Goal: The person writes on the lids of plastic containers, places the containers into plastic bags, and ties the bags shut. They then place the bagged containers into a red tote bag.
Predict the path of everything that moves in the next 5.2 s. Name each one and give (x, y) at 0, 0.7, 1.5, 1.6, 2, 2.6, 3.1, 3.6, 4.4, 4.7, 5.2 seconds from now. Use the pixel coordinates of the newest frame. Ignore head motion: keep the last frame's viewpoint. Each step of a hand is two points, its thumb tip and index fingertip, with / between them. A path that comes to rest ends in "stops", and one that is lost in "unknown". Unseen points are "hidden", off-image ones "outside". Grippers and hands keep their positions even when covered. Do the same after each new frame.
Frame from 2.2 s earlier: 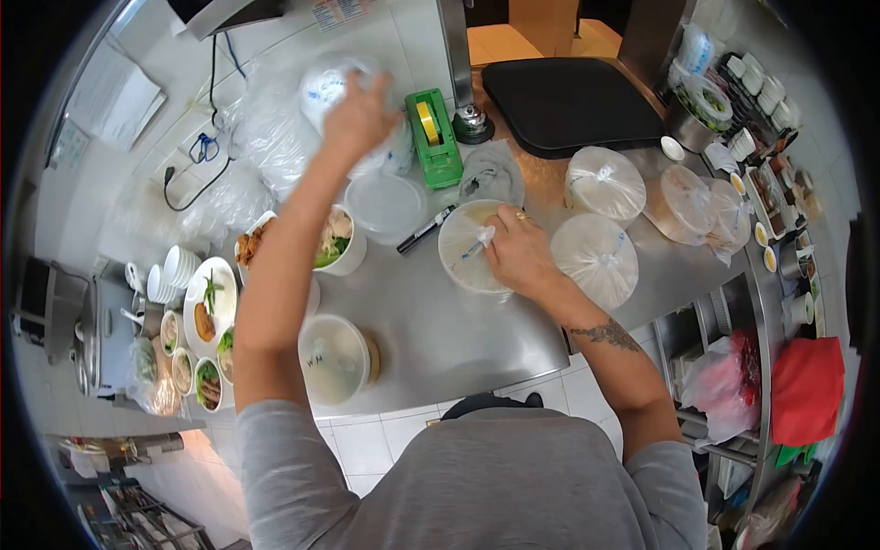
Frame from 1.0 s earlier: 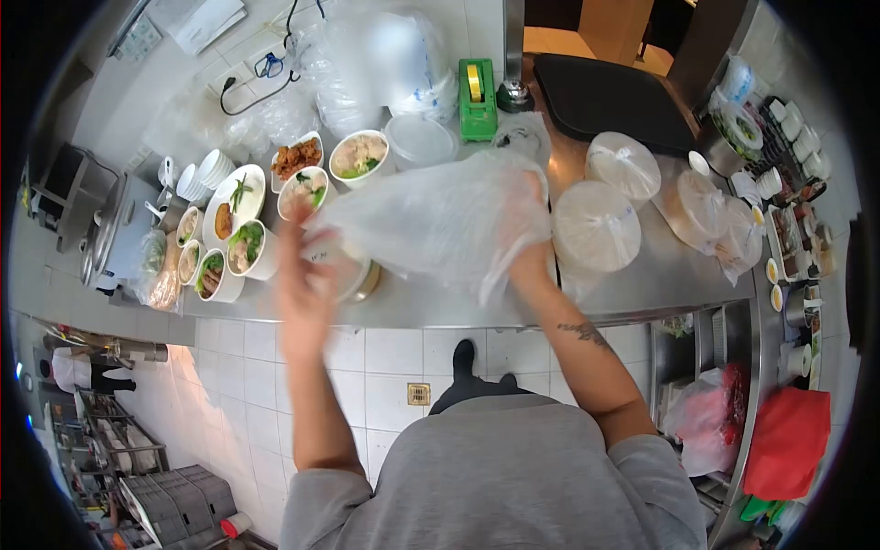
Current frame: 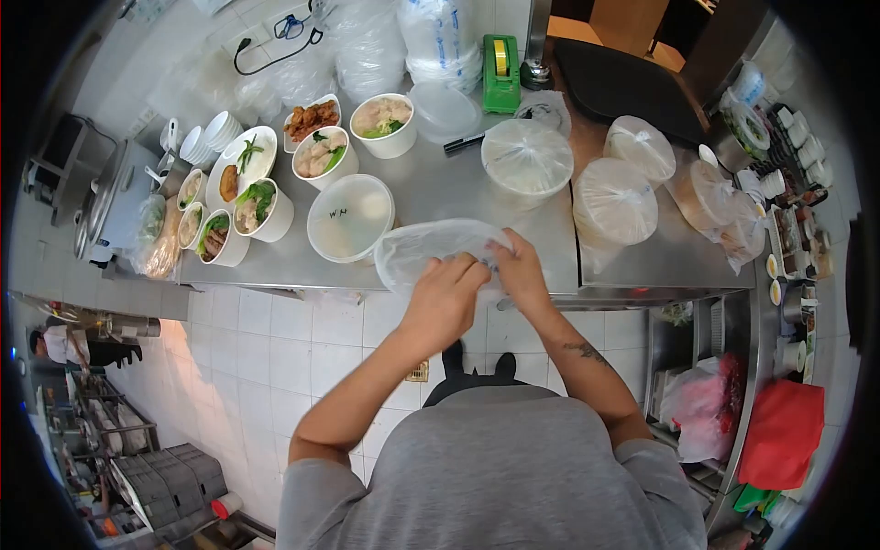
clear plastic bag: (433, 250) (404, 309) (380, 274) (406, 270) (448, 254) (427, 271) (392, 260) (389, 236) (376, 210) (379, 206) (369, 200)
lidded plastic container marked WN: (351, 219) (353, 218) (367, 179) (375, 188) (396, 225) stops
left hand: (476, 292)/(484, 269) (334, 250)/(343, 237) (322, 216)/(342, 191) (327, 221)/(350, 195) (358, 250)/(374, 231) (359, 252)/(363, 252) (346, 246)/(347, 244) (334, 242)/(336, 246) (289, 189)/(292, 185) (288, 173)/(290, 171) (317, 163)/(328, 165)
right hand: (497, 243)/(493, 235) (438, 257)/(444, 267) (414, 214)/(420, 233) (420, 202)/(422, 220) (442, 205)/(435, 222) (456, 235)/(454, 240) (423, 202)/(424, 201) (426, 193)/(430, 192) (421, 202)/(451, 182) (441, 200)/(476, 171) (365, 211)/(382, 178)

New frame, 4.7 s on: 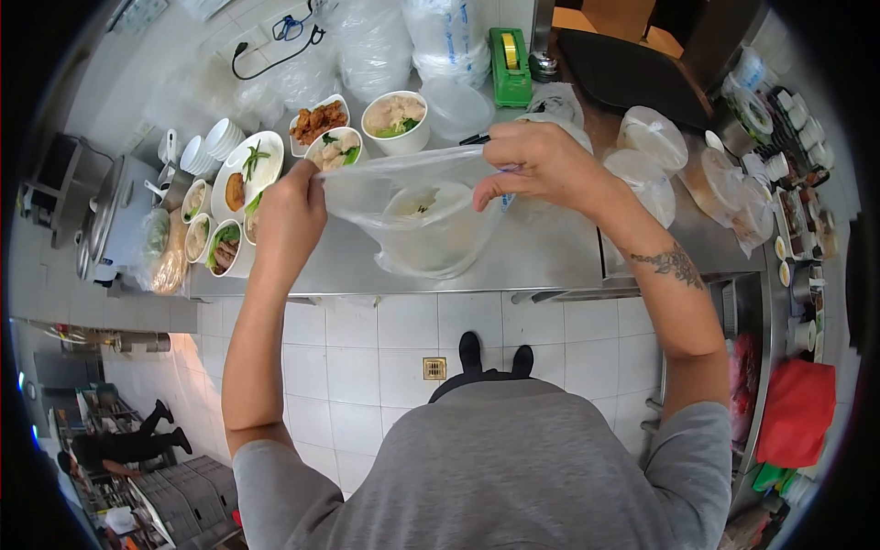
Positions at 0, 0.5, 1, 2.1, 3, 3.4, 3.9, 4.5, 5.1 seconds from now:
clear plastic bag: (417, 209) (400, 202) (411, 212) (433, 237) (440, 221) (446, 216) stops
left hand: (311, 177)/(313, 175) (346, 166)/(357, 168) (432, 248)/(430, 186) (427, 230)/(421, 234) (434, 186)/(432, 191) (446, 183)/(447, 187) (452, 198)/(453, 193) (451, 198)/(447, 192) (453, 189)/(446, 191)
right hand: (483, 202)/(517, 171) (395, 214)/(407, 178) (398, 184)/(391, 176) (426, 216)/(429, 193) (452, 205)/(449, 197) (465, 199)/(456, 185) (468, 191)/(468, 184) (456, 191)/(456, 200) (465, 201)/(459, 187)

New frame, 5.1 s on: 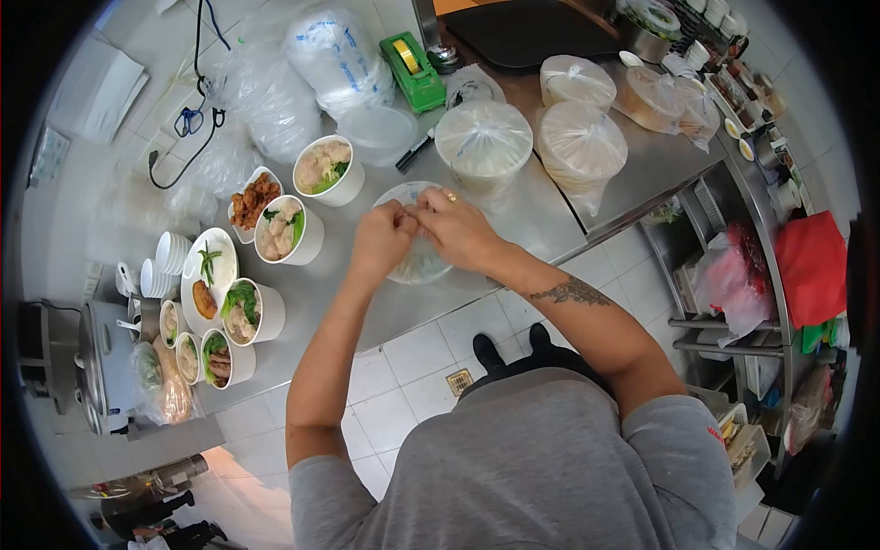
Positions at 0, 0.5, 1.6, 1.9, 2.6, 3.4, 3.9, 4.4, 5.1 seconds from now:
clear plastic bag: (418, 247) (401, 241) (401, 233) stops
red tote bag: hidden hidden hidden (745, 305) (750, 293) (737, 331) (734, 283) (772, 263) (777, 268)
folded red tote bag: hidden hidden hidden hidden (718, 304) (667, 384) (679, 317) (841, 272) (826, 262)
bunch of white plastic bags: (733, 286) (733, 286) (733, 286) (753, 277) (734, 283) stops
left hand: (409, 216)/(403, 220) (396, 221)/(400, 219) (731, 349)/(734, 348) (757, 296)/(757, 294) (760, 291)/(756, 293) (739, 353)/(737, 351) (728, 294)/(730, 289) (773, 255)/(769, 246) (778, 253)/(777, 252)
right hand: (425, 223)/(414, 211) (402, 228)/(400, 203) (750, 315)/(737, 316) (780, 300)/(776, 295) (756, 310)/(758, 311) (740, 354)/(737, 357) (760, 297)/(756, 303) unknown

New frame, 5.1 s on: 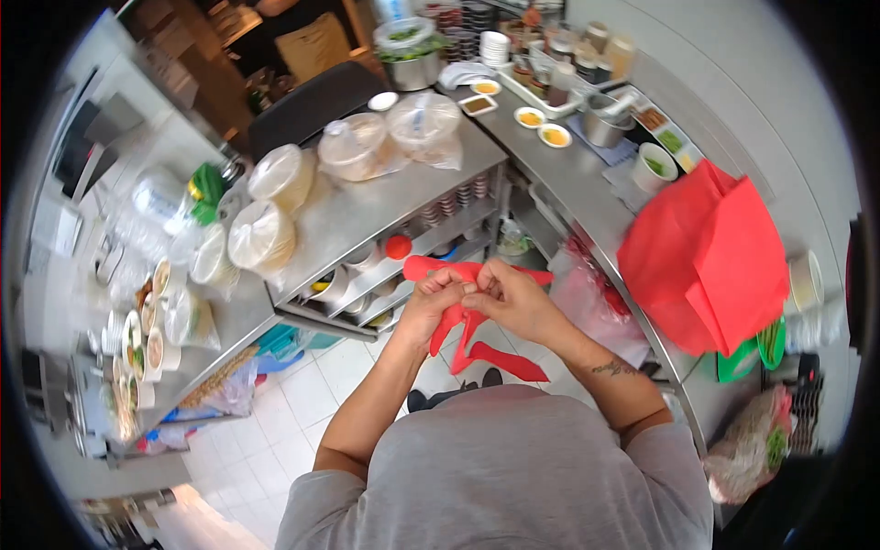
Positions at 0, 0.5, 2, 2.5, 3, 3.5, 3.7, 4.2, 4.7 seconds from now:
bagged plastic food container: (261, 236) (261, 236) (222, 243) (219, 256) (217, 267) (216, 277) (225, 282) (198, 255) (160, 211)
bagged plastic food container: (282, 177) (282, 177) (282, 177) (282, 177) (282, 177) (282, 177) (281, 177) (279, 176) (175, 139)
red tote bag: (467, 309) (365, 321) (252, 309) (155, 233) (140, 225) (159, 201) (159, 208) (212, 249) (222, 272)
left hand: (468, 284)/(469, 284) (272, 324)/(275, 319) (203, 237)/(198, 233) (222, 278)/(222, 266) (189, 274)/(190, 252) (203, 297)/(211, 289) (194, 278)/(202, 276) (267, 172)/(274, 162) (173, 113)/(172, 112)
right hand: (467, 299)/(483, 292) (467, 293)/(474, 291) (223, 194)/(228, 204) (93, 316)/(109, 321) (108, 186)/(117, 200) (147, 116)/(146, 131) (158, 159)/(169, 156) (240, 207)/(243, 209) (274, 149)/(269, 153)

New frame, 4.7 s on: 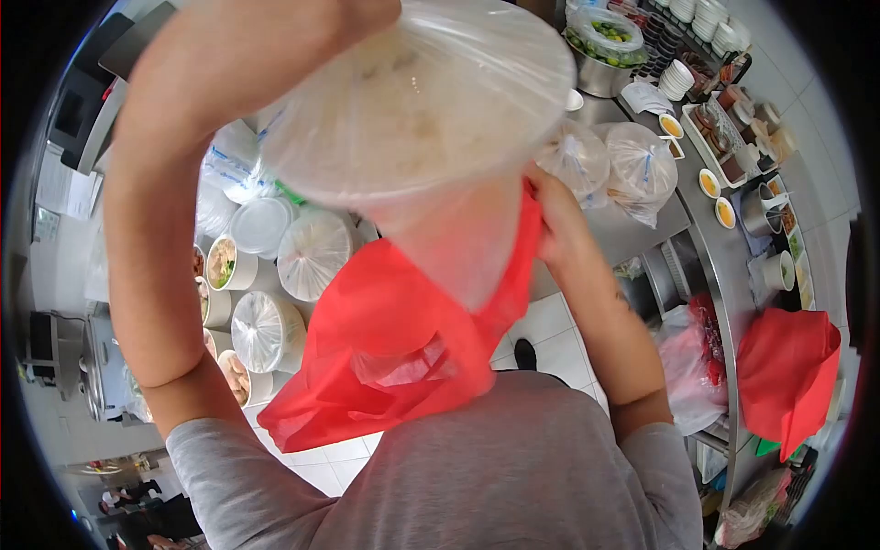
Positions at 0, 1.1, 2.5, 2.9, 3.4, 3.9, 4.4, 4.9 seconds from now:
clear plastic bag: (267, 331) (267, 331) (267, 331) (267, 331) (267, 331) (256, 334) (251, 329) (313, 290)
lidded plastic container marked WN: (267, 331) (267, 331) (267, 331) (267, 331) (267, 331) (252, 333) (249, 330) (313, 268)
bagged plastic food container: (316, 254) (316, 254) (311, 246) (186, 199) (452, 203) (400, 168) stops
bagged plastic food container: (406, 364) (392, 301) (361, 299) (361, 299) (361, 299) (361, 299) (361, 299) hidden
bagged plastic food container: (419, 110) (448, 238) (448, 238) (448, 238) hidden hidden hidden hidden
red tote bag: (399, 344) (469, 231) (403, 243) (412, 213) (439, 211) (370, 213) (326, 234) (503, 190)
left hand: (447, 27)/(426, 19) (400, 356)/(408, 337) (287, 242)/(286, 236) (80, 179)/(84, 174) (434, 216)/(441, 201) (244, 312)/(225, 289) (218, 325)/(214, 320) (120, 274)/(140, 234)
right hand: (517, 163)/(494, 159) (594, 12)/(575, 45) (510, 40)/(463, 51) (481, 52)/(396, 21) outside outside (381, 355)/(378, 246) (291, 411)/(276, 390)

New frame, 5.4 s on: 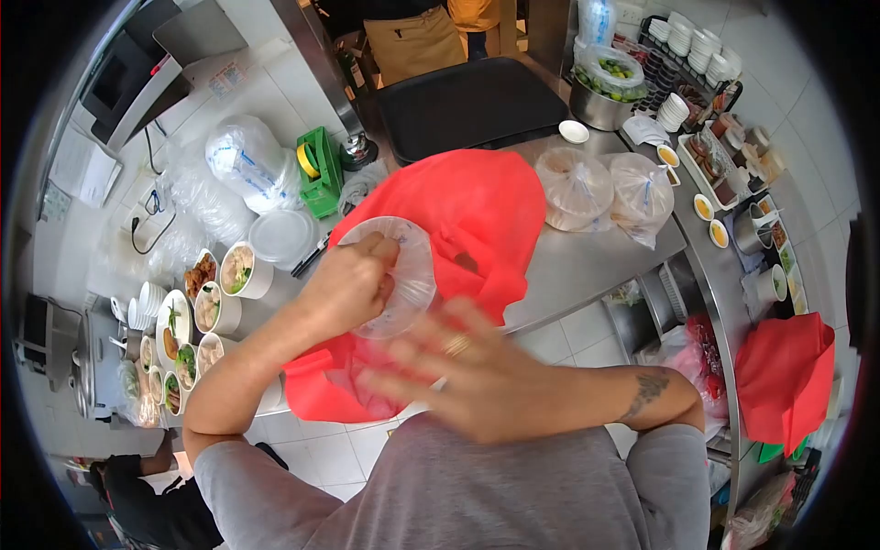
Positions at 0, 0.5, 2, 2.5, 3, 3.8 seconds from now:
red tote bag: (447, 254) (420, 276) hidden hidden (479, 51) (479, 51)
bunch of white plastic bags: (685, 360) (685, 360) hidden hidden hidden (679, 393)
left hand: (382, 280)/(386, 267) (386, 299)/(404, 281) unknown
right hand: (438, 395)/(373, 373) (446, 117)/(466, 126) unknown

